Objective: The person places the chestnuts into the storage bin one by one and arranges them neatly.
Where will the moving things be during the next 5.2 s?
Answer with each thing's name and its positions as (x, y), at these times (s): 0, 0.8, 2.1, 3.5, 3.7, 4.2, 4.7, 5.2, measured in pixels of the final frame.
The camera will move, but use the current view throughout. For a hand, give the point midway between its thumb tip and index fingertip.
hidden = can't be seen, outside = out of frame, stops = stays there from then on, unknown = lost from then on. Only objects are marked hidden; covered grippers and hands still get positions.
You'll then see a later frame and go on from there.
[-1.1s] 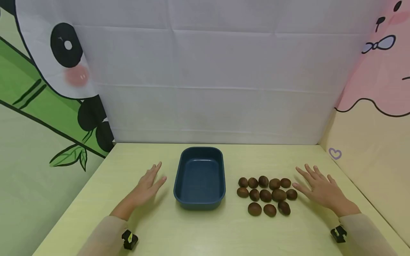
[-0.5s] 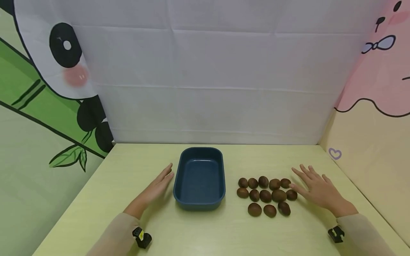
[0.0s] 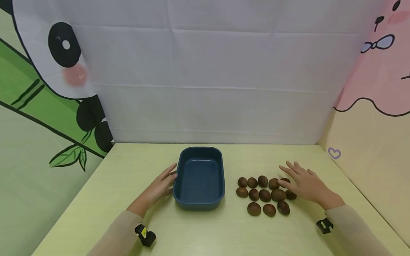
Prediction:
brown chestnut: (242, 182) (242, 182) (242, 180) (196, 154) (193, 155) (192, 163) stops
right hand: (273, 174) (248, 172) (235, 180) (190, 156) (187, 156) (186, 163) (186, 161) (188, 159)

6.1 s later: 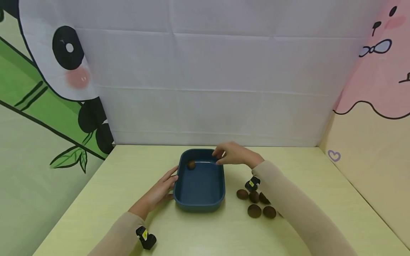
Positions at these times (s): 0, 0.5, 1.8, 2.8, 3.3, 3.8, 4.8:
brown chestnut: (252, 185) (252, 185) (250, 182) (224, 165) (200, 162) (192, 166) (190, 170)
right hand: (209, 160) (232, 172) (242, 182) (216, 167) (193, 163) (185, 167) (186, 172)

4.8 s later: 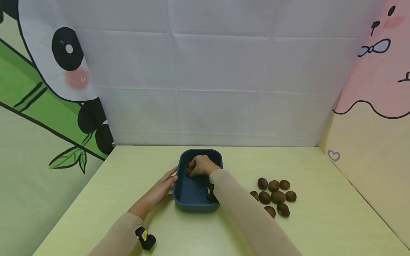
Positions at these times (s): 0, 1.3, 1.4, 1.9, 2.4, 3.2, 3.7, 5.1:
brown chestnut: (242, 195) (242, 195) (242, 195) (242, 195) (242, 195) (241, 194) (240, 189) (198, 171)
right hand: (185, 172) (193, 166) (195, 166) (209, 170) (226, 179) (234, 195) (234, 190) (192, 173)

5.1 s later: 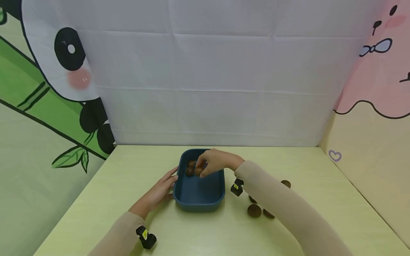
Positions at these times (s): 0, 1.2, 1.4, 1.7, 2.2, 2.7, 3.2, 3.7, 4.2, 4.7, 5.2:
brown chestnut: (199, 171) (189, 180) stops
brown chestnut: (252, 199) (252, 199) (252, 199) (252, 199) (252, 199) (252, 199) (252, 199) (252, 199) (254, 197) (253, 194) (241, 183)
right hand: (193, 172) (184, 181) (184, 179) (182, 178) (187, 172) (198, 170) (219, 174) (240, 189) (246, 197) (244, 193) (233, 184)

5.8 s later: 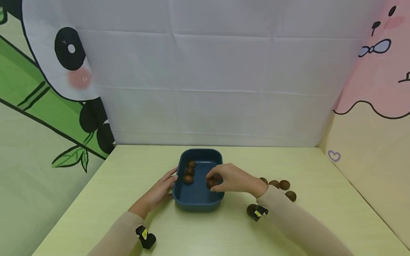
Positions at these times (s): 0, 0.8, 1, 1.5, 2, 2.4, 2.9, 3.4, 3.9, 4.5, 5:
brown chestnut: (212, 183) (191, 188) (189, 189) stops
brown chestnut: (252, 210) (252, 210) (252, 210) (252, 210) (252, 210) (252, 210) (252, 210) (252, 210) (253, 210) (245, 196) (221, 185)
right hand: (203, 184) (183, 189) (182, 189) (183, 186) (187, 184) (199, 180) (219, 187) (241, 204) (246, 209) (237, 196) (212, 184)

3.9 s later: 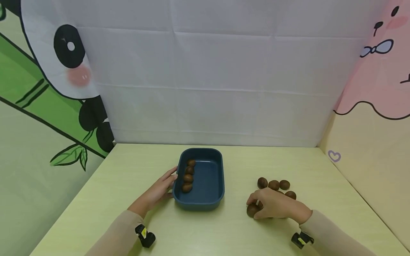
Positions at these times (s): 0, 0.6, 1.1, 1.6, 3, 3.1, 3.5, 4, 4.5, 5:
brown chestnut: (253, 210) (245, 197) (221, 184) (199, 188) (187, 196) stops
right hand: (245, 209) (237, 196) (212, 184) (190, 188) (181, 195) (182, 194) (194, 185) (225, 173) (252, 179) (253, 181)

